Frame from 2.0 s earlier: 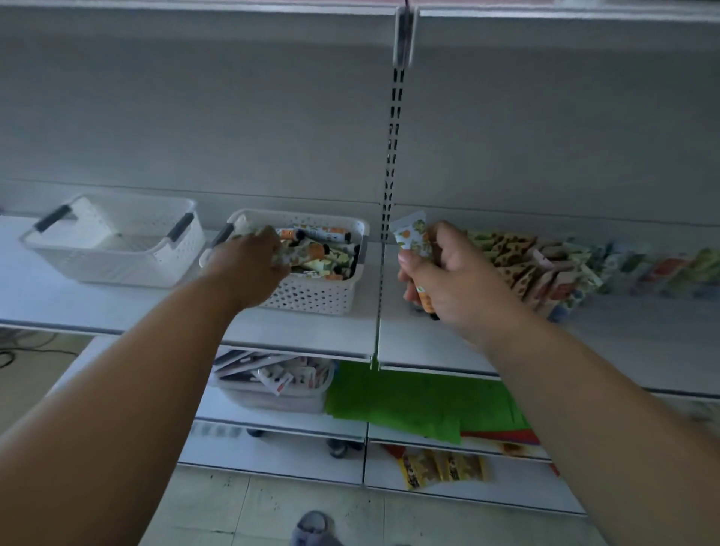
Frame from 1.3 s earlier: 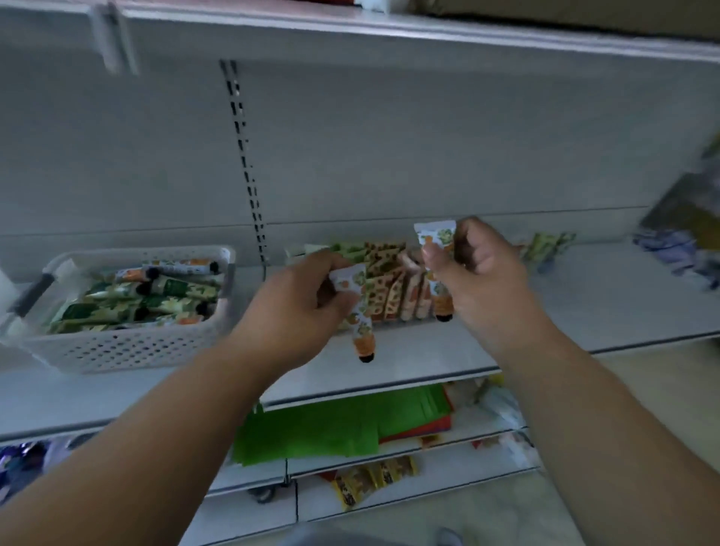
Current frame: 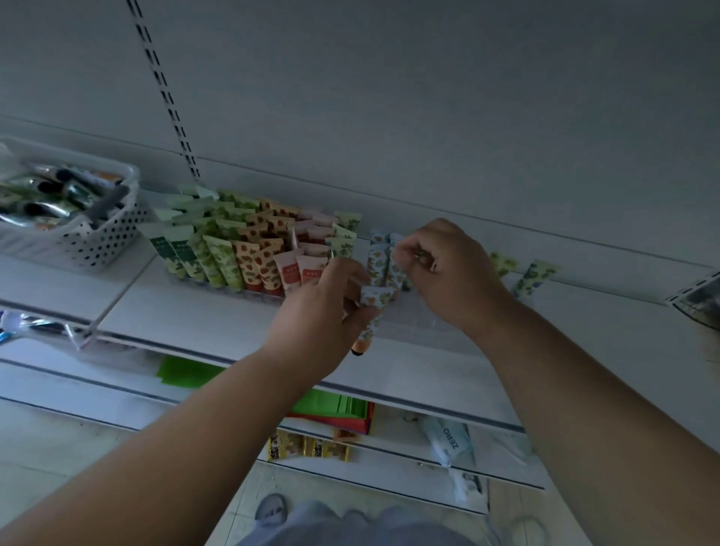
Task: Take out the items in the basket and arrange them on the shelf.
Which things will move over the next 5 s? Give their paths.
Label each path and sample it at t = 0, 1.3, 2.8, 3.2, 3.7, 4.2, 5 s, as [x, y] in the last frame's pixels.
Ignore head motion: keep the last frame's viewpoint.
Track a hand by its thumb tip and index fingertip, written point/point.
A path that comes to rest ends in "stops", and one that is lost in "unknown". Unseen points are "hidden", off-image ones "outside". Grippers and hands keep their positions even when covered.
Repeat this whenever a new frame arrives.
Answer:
orange-patterned pale blue tube: [369, 315] [374, 282] stops
orange-patterned pale blue tube: hidden hidden hidden [1, 175] outside outside [329, 434]
orange-patterned pale blue tube: hidden hidden hidden hidden hidden outside [235, 392]
left hand: [375, 305]/[362, 276] [346, 348]/[335, 330] outside outside [41, 171]/[63, 159] outside [253, 400]/[253, 368]
right hand: [394, 254]/[394, 256] [353, 265]/[360, 249] outside/[35, 212] outside/[34, 176] outside outside [336, 369]/[327, 387]

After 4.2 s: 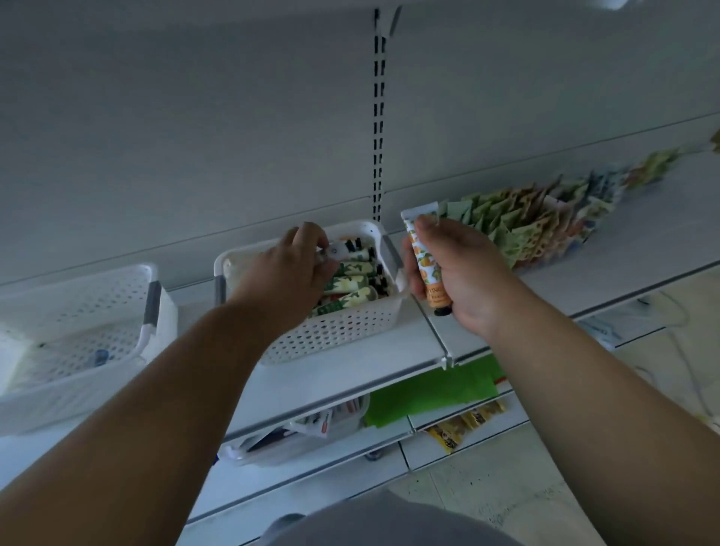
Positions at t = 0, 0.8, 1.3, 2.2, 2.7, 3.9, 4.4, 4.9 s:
orange-patterned pale blue tube: [428, 259] outside outside [695, 178] stops
orange-patterned pale blue tube: [335, 251] [679, 284] [637, 241] [639, 235] [624, 236] hidden hidden hidden
orange-patterned pale blue tube: [329, 249] [329, 249] [329, 249] [329, 249] [329, 249] [329, 249] [329, 249] [302, 254]
left hand: [332, 254]/[322, 243] outside [678, 220]/[662, 201] [685, 208]/[666, 195] [665, 212]/[650, 199] [644, 268]/[628, 254] [464, 377]/[442, 362] [336, 337]/[317, 319]
right hand: [415, 219]/[406, 246] outside outside [650, 177]/[640, 178] [638, 185]/[623, 171] [697, 202]/[646, 167] [512, 270]/[462, 208] [314, 259]/[313, 251]

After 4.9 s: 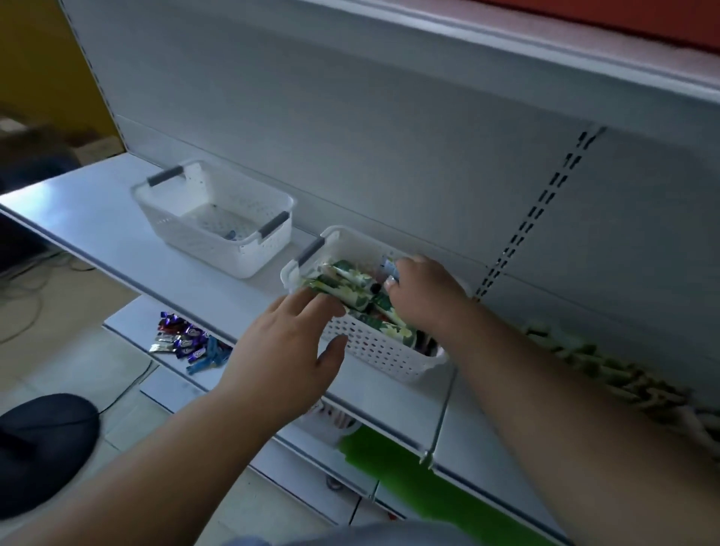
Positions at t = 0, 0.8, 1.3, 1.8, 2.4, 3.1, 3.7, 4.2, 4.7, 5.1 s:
orange-patterned pale blue tube: [390, 268] [436, 273] [499, 405] outside outside outside stops
left hand: [342, 339]/[342, 315] [382, 276]/[396, 263] [405, 271]/[404, 275] outside outside outside outside outside outside outside
right hand: [392, 277]/[399, 272] [408, 257]/[407, 278] [509, 339]/[513, 360] outside outside outside outside outside outside outside

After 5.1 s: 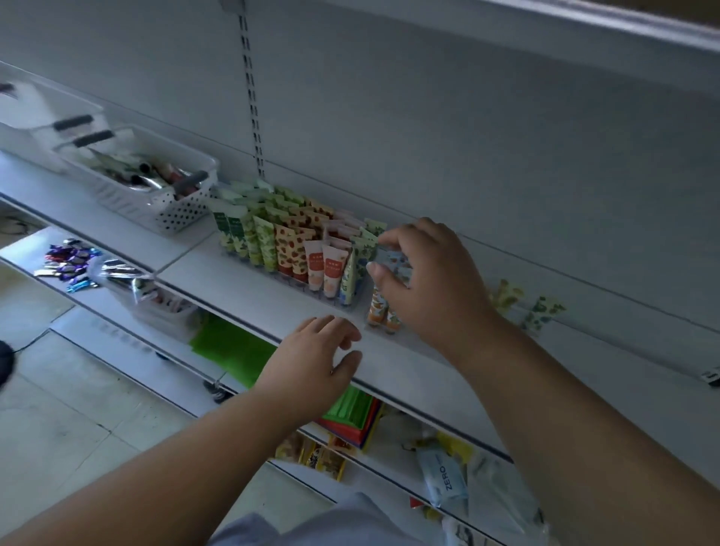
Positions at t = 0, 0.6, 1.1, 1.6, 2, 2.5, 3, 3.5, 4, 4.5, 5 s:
green-labelled cream tube: hidden hidden hidden [116, 111] [83, 120] [70, 137] [27, 218] [289, 314] [447, 276] [435, 265] [431, 283]
green-labelled cream tube: hidden hidden hidden hidden hidden [130, 172] [101, 211] [284, 303] [368, 288] [383, 315] [407, 320]
left hand: [360, 346]/[361, 333] [23, 247]/[30, 243] [36, 161]/[48, 158] [57, 125]/[63, 120] [111, 166]/[132, 165] [115, 172]/[132, 171] [89, 214]/[114, 206] [279, 302]/[296, 288] [370, 281]/[384, 264] [383, 312]/[393, 290] [414, 314]/[411, 277]
right hand: [373, 262]/[382, 242] [44, 185]/[63, 171] [105, 136]/[116, 130] [130, 129]/[141, 130] [83, 139]/[95, 132] [78, 141]/[86, 145] [68, 207]/[74, 204] [310, 294]/[301, 312] [456, 264]/[467, 272] [440, 257]/[450, 259] [448, 268]/[451, 255]

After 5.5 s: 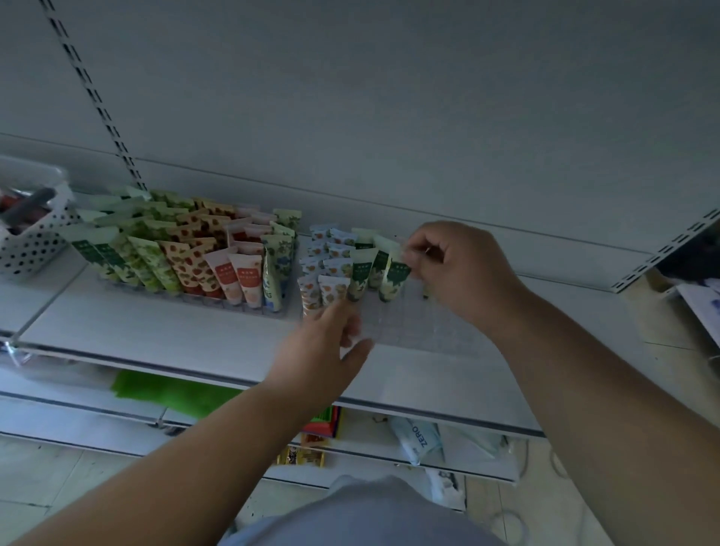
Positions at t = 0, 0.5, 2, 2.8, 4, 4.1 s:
green-labelled cream tube: [395, 276] [382, 262] hidden hidden hidden hidden
left hand: [369, 342]/[356, 330] [354, 364]/[353, 346] outside outside outside outside
right hand: [402, 253]/[406, 258] [389, 239]/[394, 246] outside outside outside outside

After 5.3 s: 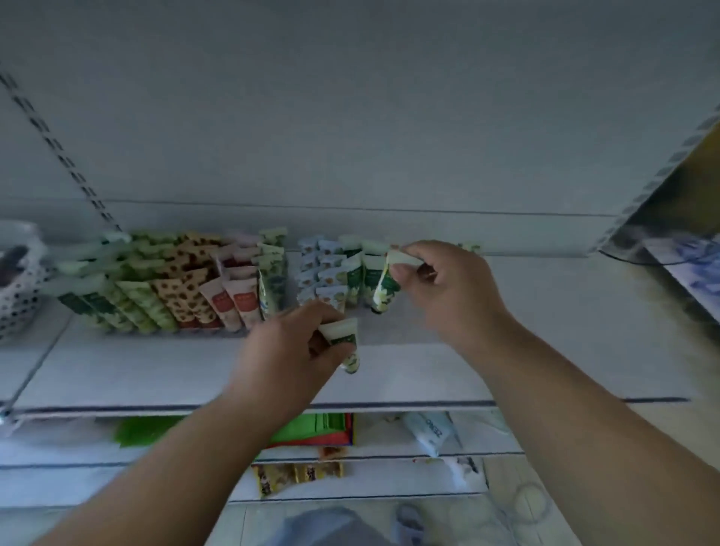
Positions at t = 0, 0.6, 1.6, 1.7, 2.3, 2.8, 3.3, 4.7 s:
green-labelled cream tube: [389, 279] [356, 296] [356, 296] [356, 296] [356, 296] hidden hidden hidden
green-labelled cream tube: [343, 342] [354, 355] [379, 295] [377, 296] [377, 296] hidden hidden hidden
left hand: [352, 346]/[344, 326] [360, 354]/[332, 327] [370, 374]/[355, 343] [370, 373]/[355, 342] [242, 436]/[225, 410] outside outside outside
right hand: [393, 263]/[393, 250] [358, 268]/[359, 273] [386, 273]/[387, 277] [386, 270]/[387, 268] [181, 382]/[178, 354] outside outside outside

